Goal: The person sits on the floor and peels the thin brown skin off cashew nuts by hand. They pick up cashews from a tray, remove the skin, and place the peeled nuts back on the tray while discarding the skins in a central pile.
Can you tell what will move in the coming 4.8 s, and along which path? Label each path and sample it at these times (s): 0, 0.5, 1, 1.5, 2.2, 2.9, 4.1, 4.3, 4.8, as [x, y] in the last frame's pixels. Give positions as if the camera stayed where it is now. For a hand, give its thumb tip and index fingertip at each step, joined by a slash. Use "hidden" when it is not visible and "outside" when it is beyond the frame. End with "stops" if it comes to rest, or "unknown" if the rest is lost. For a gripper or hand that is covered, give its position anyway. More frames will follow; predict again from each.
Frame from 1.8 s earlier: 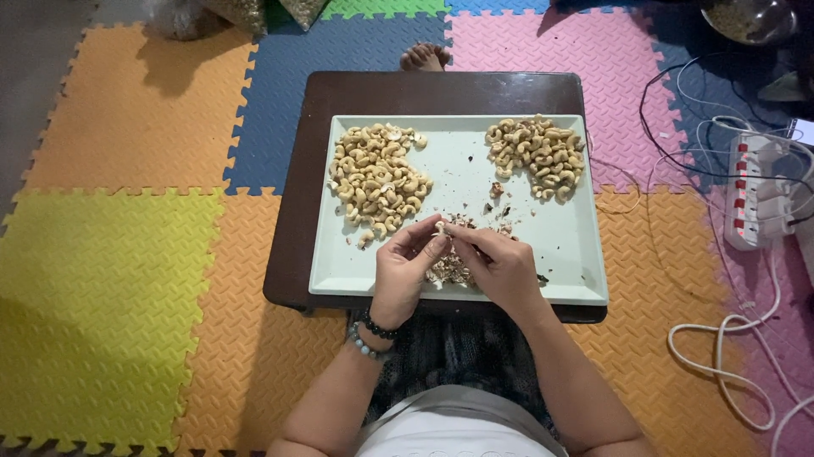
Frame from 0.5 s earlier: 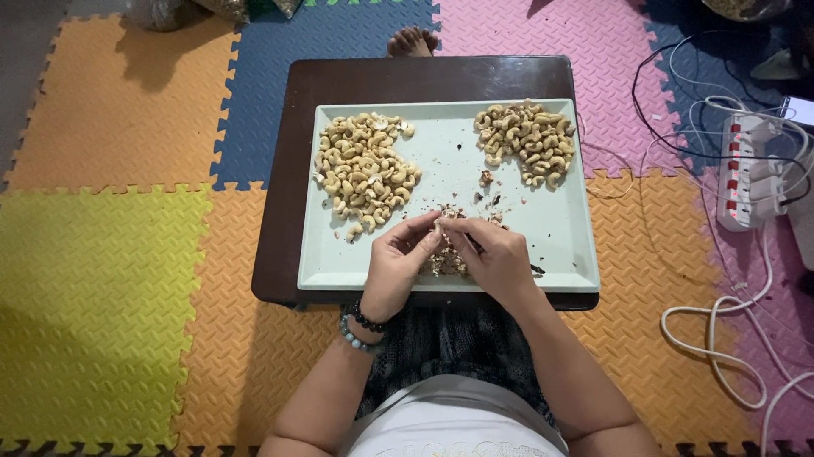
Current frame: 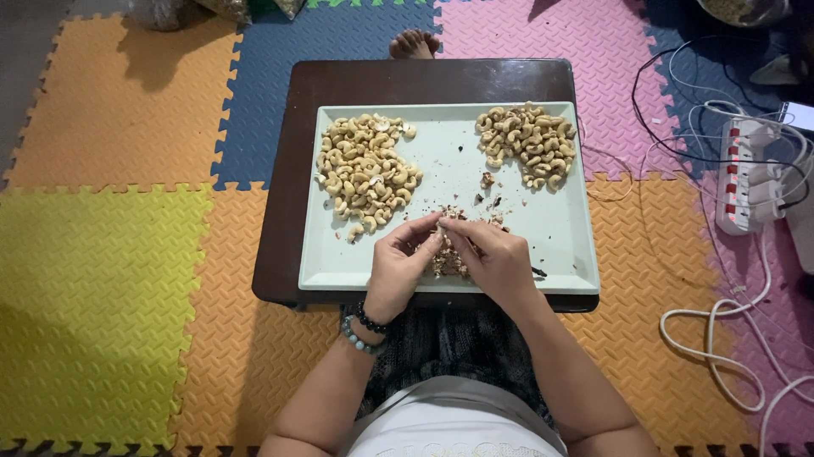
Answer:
right hand: [451, 232]/[443, 222] [451, 230]/[443, 218] [458, 223]/[448, 214] [454, 231]/[443, 223] [447, 230]/[439, 214] [450, 230]/[441, 219] [454, 225]/[446, 218] [471, 221]/[462, 205] [451, 236]/[444, 219]

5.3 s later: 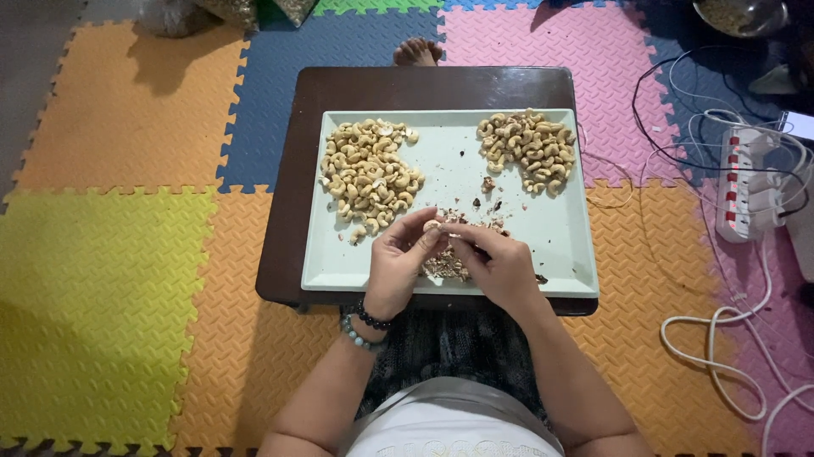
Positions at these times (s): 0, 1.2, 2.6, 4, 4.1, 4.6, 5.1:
left hand: [437, 227]/[434, 208] [440, 231]/[436, 214] [440, 235]/[438, 216] stops

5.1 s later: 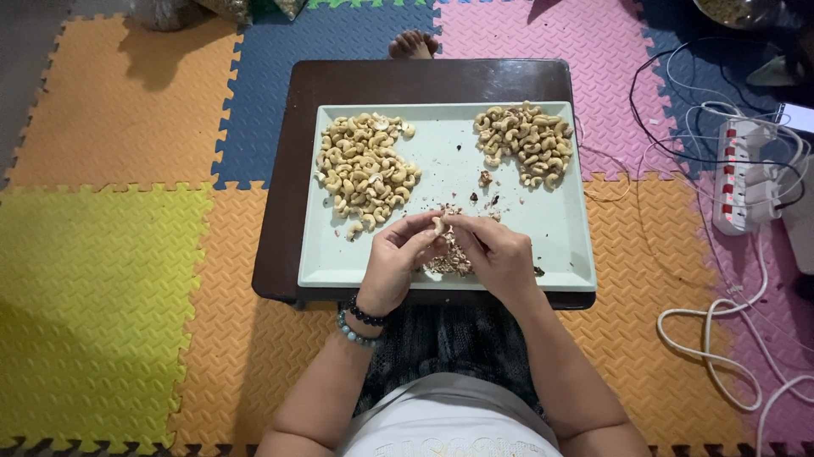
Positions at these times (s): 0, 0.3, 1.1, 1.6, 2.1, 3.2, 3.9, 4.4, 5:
small black-handled knife: [491, 248] [488, 247] [558, 242] [607, 220] [575, 190] [513, 233] [598, 196] [557, 199] [508, 236]
brown skin-covered cashew piece: [485, 179] [485, 179] [485, 179] [485, 179] hidden [458, 222] hidden hidden hidden
left hand: [436, 231]/[439, 214] [434, 225]/[433, 208] [377, 194]/[380, 174] [496, 245]/[487, 210] [495, 179]/[500, 180] [455, 226]/[458, 220] [457, 249]/[482, 215] [457, 230]/[463, 201] [433, 212]/[439, 207]
right hand: [455, 225]/[445, 216] [449, 230]/[441, 220] [524, 221]/[523, 201] [569, 200]/[573, 170] [524, 180]/[525, 144] [468, 229]/[466, 180] [547, 184]/[553, 140] [516, 191]/[518, 148] [476, 211]/[464, 189]

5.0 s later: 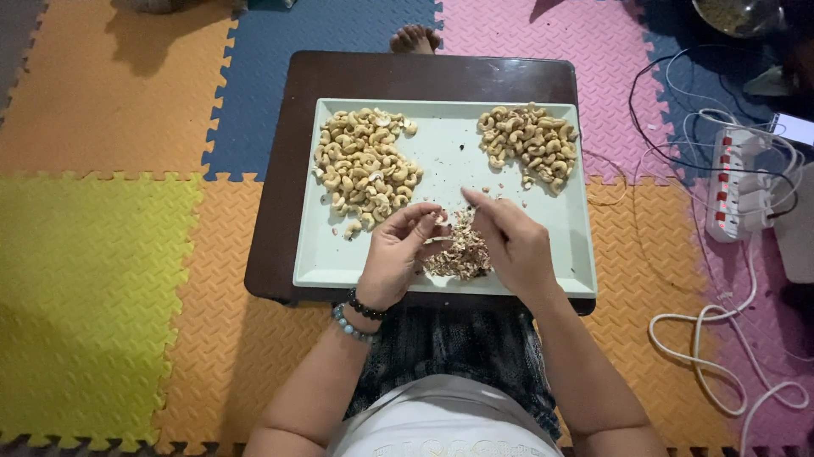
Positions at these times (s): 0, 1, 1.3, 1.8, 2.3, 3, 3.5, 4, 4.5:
small black-handled knife: [509, 241] [496, 247] [504, 241] [495, 245] stops
right hand: [476, 215]/[464, 192] [456, 227]/[444, 212] [473, 215]/[462, 201] [454, 230]/[449, 206] [453, 227]/[443, 213] [455, 225]/[445, 210] [450, 226]/[443, 208] [454, 226]/[444, 213] [452, 228]/[446, 216]

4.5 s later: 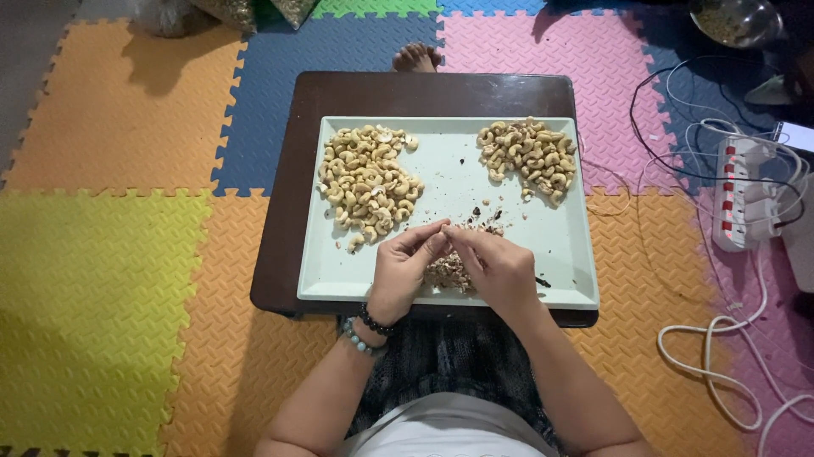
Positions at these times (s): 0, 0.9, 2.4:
right hand: [453, 241]/[447, 230] [456, 245]/[451, 223] [468, 234]/[458, 217]

